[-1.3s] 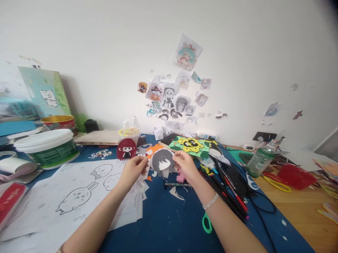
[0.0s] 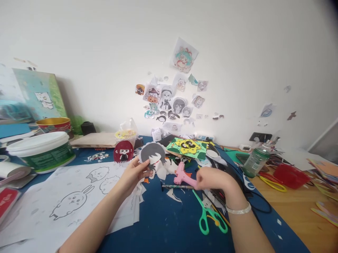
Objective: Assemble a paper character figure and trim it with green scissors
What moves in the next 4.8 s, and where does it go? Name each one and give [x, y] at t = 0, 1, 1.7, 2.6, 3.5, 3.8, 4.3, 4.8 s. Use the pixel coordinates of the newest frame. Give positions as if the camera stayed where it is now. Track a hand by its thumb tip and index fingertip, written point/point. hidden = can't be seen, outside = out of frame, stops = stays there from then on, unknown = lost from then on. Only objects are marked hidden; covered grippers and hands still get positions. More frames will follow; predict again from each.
gray-haired paper character cutout: [153, 156] [150, 154] [155, 157] [152, 155] [148, 154] [145, 153] [146, 153] [152, 158]
green scissors: [206, 212] [172, 173] [158, 174] [158, 167] [167, 156] [167, 158] [163, 163] [165, 165]
left hand: [152, 161]/[151, 155] [147, 158]/[148, 152] [151, 161]/[153, 153] [149, 160]/[150, 151] [145, 157]/[146, 150] [144, 157]/[144, 151] [144, 156]/[144, 151] [149, 160]/[150, 155]
right hand: [197, 185]/[204, 188] [189, 167]/[183, 166] [164, 162]/[164, 160] [166, 161]/[162, 162] [177, 158]/[168, 153] [173, 162]/[166, 154] [160, 170]/[159, 163] [159, 173]/[160, 166]

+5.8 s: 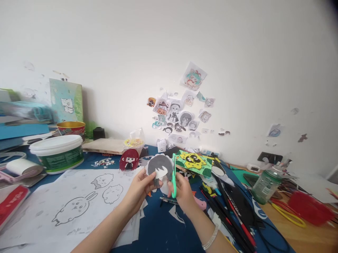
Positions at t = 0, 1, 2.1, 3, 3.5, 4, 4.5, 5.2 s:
left hand: [157, 171]/[159, 165] [156, 170]/[158, 165] [156, 169]/[157, 164] [154, 169]/[156, 164] [153, 168]/[154, 165] [152, 168]/[154, 165] stops
right hand: [165, 184]/[165, 177] [165, 185]/[165, 179] [166, 184]/[166, 183] [168, 186]/[165, 182] [167, 185]/[165, 183] [167, 186]/[167, 184] [166, 187]/[166, 185] [165, 187]/[165, 187]

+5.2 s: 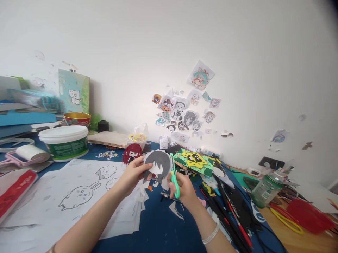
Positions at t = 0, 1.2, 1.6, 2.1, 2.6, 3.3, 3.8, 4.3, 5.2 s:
gray-haired paper character cutout: [157, 165] [145, 154] stops
green scissors: [174, 177] [161, 186] [156, 203] [153, 204] [151, 201] stops
yellow and black paper cutout: [195, 160] [195, 160] [195, 160] [195, 160] [193, 157] [200, 154] [211, 137] [176, 145] [171, 145]
left hand: [154, 163]/[156, 161] [143, 153]/[142, 151] [142, 153]/[140, 152] [144, 154]/[141, 153] [143, 153]/[141, 154] [142, 153]/[142, 153] [142, 152]/[141, 153] stops
right hand: [168, 183]/[167, 182] [164, 196]/[163, 183] [164, 216]/[164, 209] [162, 222]/[160, 209] [189, 167]/[193, 158] [194, 157]/[194, 161] [226, 145]/[221, 145] [168, 153]/[167, 157] [167, 149]/[168, 146]

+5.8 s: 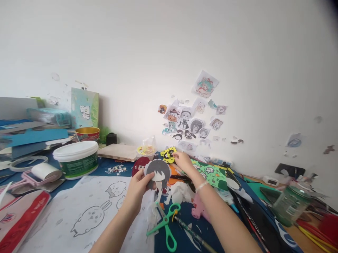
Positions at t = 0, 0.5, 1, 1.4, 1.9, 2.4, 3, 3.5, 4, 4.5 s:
gray-haired paper character cutout: [158, 174] [172, 187] [174, 185] [166, 177] [161, 172] [151, 165] [182, 200] [193, 194] [197, 188] [198, 187]
green scissors: [165, 221] [165, 221] [165, 221] [165, 223] [163, 219] [174, 195] [196, 184] [209, 180] [213, 180] [215, 179]
left hand: [157, 171]/[155, 171] [171, 184]/[169, 183] [175, 185]/[171, 181] [164, 177]/[161, 175] [160, 173]/[158, 170] [148, 167]/[147, 164] [182, 195]/[181, 195] [185, 215]/[177, 220] [181, 193]/[190, 209] [186, 216]/[188, 208]
right hand: [176, 157]/[172, 156] [184, 188]/[182, 187] [188, 188]/[184, 188] [166, 236]/[168, 216] [173, 228]/[167, 215] [186, 206]/[176, 192] [190, 192]/[190, 185] [201, 183]/[201, 178] [204, 181]/[204, 179] [205, 180]/[206, 178]

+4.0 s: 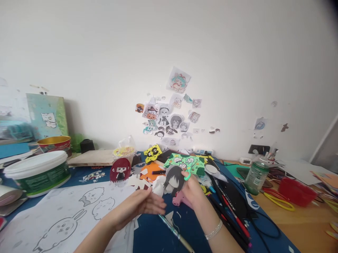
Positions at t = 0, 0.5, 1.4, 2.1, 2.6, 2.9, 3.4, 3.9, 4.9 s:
gray-haired paper character cutout: [174, 180] [175, 178] [150, 177] stops
green scissors: [189, 169] [190, 168] [170, 179] [167, 181] stops
left hand: [154, 187]/[165, 200] [161, 207]/[165, 200] [148, 179]/[151, 178] [149, 179]/[154, 180] [151, 180]/[156, 179] [150, 180]/[155, 179] stops
right hand: [180, 171]/[180, 170] [181, 170]/[182, 168] [163, 183]/[160, 183] [160, 189]/[157, 183] [158, 191]/[157, 182] [158, 190]/[157, 182] [158, 191]/[158, 182] [157, 191]/[157, 183] [158, 189]/[159, 186]

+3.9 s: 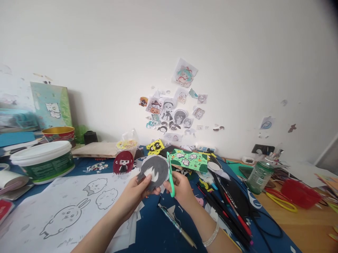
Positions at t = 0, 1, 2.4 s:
right hand: [161, 185]/[160, 177] [161, 183]/[161, 180] [161, 186]/[162, 187]

